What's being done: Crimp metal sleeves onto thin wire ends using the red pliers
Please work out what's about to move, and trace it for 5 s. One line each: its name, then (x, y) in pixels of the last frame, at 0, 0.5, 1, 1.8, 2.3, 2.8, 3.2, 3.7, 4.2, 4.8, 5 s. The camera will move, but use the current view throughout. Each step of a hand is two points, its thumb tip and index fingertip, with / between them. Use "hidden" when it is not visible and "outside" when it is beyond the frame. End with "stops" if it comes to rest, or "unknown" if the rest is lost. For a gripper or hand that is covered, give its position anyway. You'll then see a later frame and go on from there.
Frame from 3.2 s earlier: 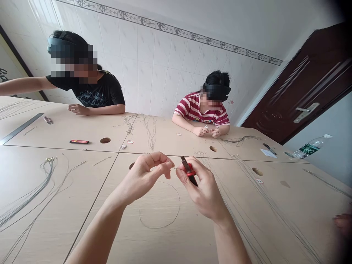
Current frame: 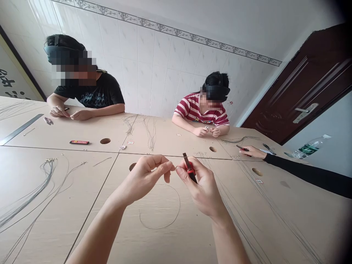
red-handled pliers: (190, 169) (191, 168) (197, 168) (197, 165) (193, 195) (234, 184) (239, 161) (204, 164) (183, 180) (207, 165) (206, 162)
thin metal wire: (179, 209) (179, 209) (180, 209) (160, 155) (141, 209) (151, 212) (158, 213) (166, 215) (164, 191) (189, 157) (190, 158)
left hand: (174, 162)/(171, 178) (175, 165)/(171, 177) (173, 156)/(188, 168) (98, 124)/(86, 107) (109, 130)/(124, 118) (182, 151)/(188, 165) (202, 170)/(203, 205) (160, 142)/(168, 155) (143, 134)/(155, 127) (191, 148)/(199, 164) (191, 151)/(188, 171)
right hand: (178, 166)/(183, 176) (180, 166)/(182, 174) (185, 166)/(188, 175) (185, 163)/(186, 172) (177, 198)/(180, 209) (220, 182)/(217, 194) (237, 150)/(238, 154) (202, 155)/(200, 160) (170, 179)/(171, 186) (194, 161)/(192, 163) (194, 158)/(192, 163)

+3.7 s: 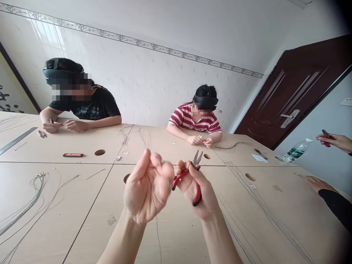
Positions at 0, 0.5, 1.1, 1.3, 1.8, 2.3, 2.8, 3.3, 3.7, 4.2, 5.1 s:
red-handled pliers: (192, 172) (173, 188) (194, 173) (194, 170) (187, 173) (185, 176) (186, 176) (183, 177) (181, 176) (182, 175) (171, 166)
thin metal wire: (157, 224) (155, 200) (178, 166) (180, 167) (175, 167) (173, 172) (175, 174) (153, 207) (152, 205) (145, 202) (153, 154)
left hand: (150, 153)/(156, 165) (136, 145)/(148, 139) (180, 158)/(188, 172) (180, 160)/(178, 180) (169, 169)/(170, 179) (168, 174)/(170, 179) (172, 179)/(170, 188) (169, 171)/(169, 177) (167, 169)/(165, 176) (163, 164)/(161, 171) (151, 153)/(151, 159)
right hand: (190, 163)/(189, 168) (161, 188)/(162, 194) (183, 169)/(181, 171) (183, 167)/(182, 171) (179, 169)/(177, 173) (178, 172)/(176, 176) (179, 173)/(177, 176) (177, 173)/(175, 177) (173, 173)/(171, 174) (172, 172)/(170, 170) (164, 168)/(162, 165)

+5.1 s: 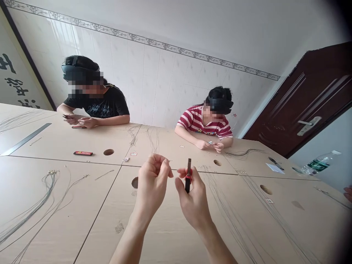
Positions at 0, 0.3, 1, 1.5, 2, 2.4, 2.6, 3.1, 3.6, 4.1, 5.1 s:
red-handled pliers: (188, 176) (192, 170) (196, 169) (180, 177) (179, 173) (180, 172) (180, 172) (180, 173) (184, 173) (182, 179) (181, 181)
thin metal wire: (169, 163) (177, 168) (173, 167) (172, 167) (175, 166) (175, 167) (176, 168) (175, 168) (179, 168) (177, 174) (175, 181)
left hand: (167, 161)/(167, 168) (172, 164)/(172, 172) (169, 162)/(169, 170) (167, 161)/(168, 168) (171, 161)/(172, 168) (171, 163)/(172, 169) (172, 164)/(173, 169) (171, 163)/(172, 169) (178, 169)/(175, 179) (177, 173)/(164, 189) (170, 182)/(156, 199)
right hand: (179, 178)/(178, 174) (184, 166)/(183, 166) (188, 165)/(184, 165) (179, 191)/(175, 170) (179, 186)/(176, 168) (180, 186)/(177, 168) (180, 187)/(176, 170) (182, 186)/(176, 178) (185, 184)/(180, 179) (184, 191)/(177, 183) (183, 193)/(178, 188)

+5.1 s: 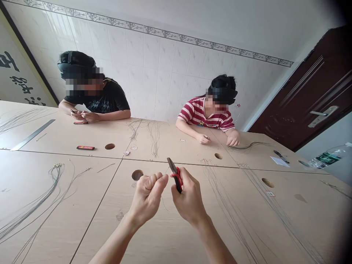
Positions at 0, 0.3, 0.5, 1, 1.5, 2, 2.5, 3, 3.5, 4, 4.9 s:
red-handled pliers: (176, 175) (178, 174) (177, 175) (183, 173) (185, 172) (183, 174) (181, 175) (178, 178) (176, 178) stops
thin metal wire: (169, 175) (170, 174) (158, 192) (160, 218) (171, 206) (162, 196) (163, 195) (161, 212) (166, 213) (165, 211) (152, 201)
left hand: (163, 175)/(149, 192) (167, 172)/(154, 185) (163, 164)/(161, 175) (173, 174)/(165, 191) (176, 180)/(165, 200) (162, 166)/(155, 184) (155, 158)/(152, 181) (156, 155)/(142, 174) (152, 156)/(138, 174) (151, 158)/(137, 173) (144, 154)/(139, 167)
right hand: (177, 185)/(173, 181) (177, 184)/(172, 179) (177, 185)/(172, 179) (181, 184)/(177, 177) (181, 186)/(178, 179) (180, 189)/(176, 182) (177, 192)/(174, 184) (175, 192)/(172, 185) (174, 192)/(172, 186) (175, 190)/(172, 184) (171, 192)/(170, 187)

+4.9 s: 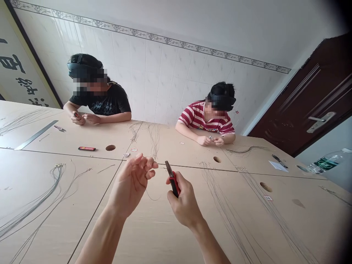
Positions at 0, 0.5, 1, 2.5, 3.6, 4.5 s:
red-handled pliers: (173, 178) (170, 174) (170, 177) (181, 175) stops
thin metal wire: (152, 199) (147, 168) (147, 196) (167, 175) (158, 197) (169, 174)
left hand: (144, 155)/(140, 167) (148, 158)/(141, 169) (156, 164)/(158, 166) (166, 174)/(164, 181) (165, 173)/(165, 179) (168, 172)/(168, 181)
right hand: (170, 193)/(169, 187) (167, 190)/(165, 183) (169, 195)/(166, 188) (171, 175)/(173, 182) (171, 175)/(172, 182) (172, 172)/(174, 180)

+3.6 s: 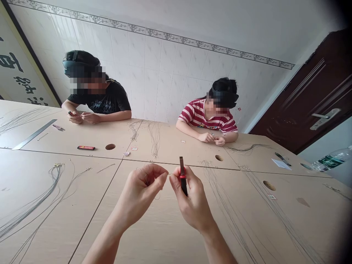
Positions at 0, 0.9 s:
thin metal wire: (158, 199) (170, 175)

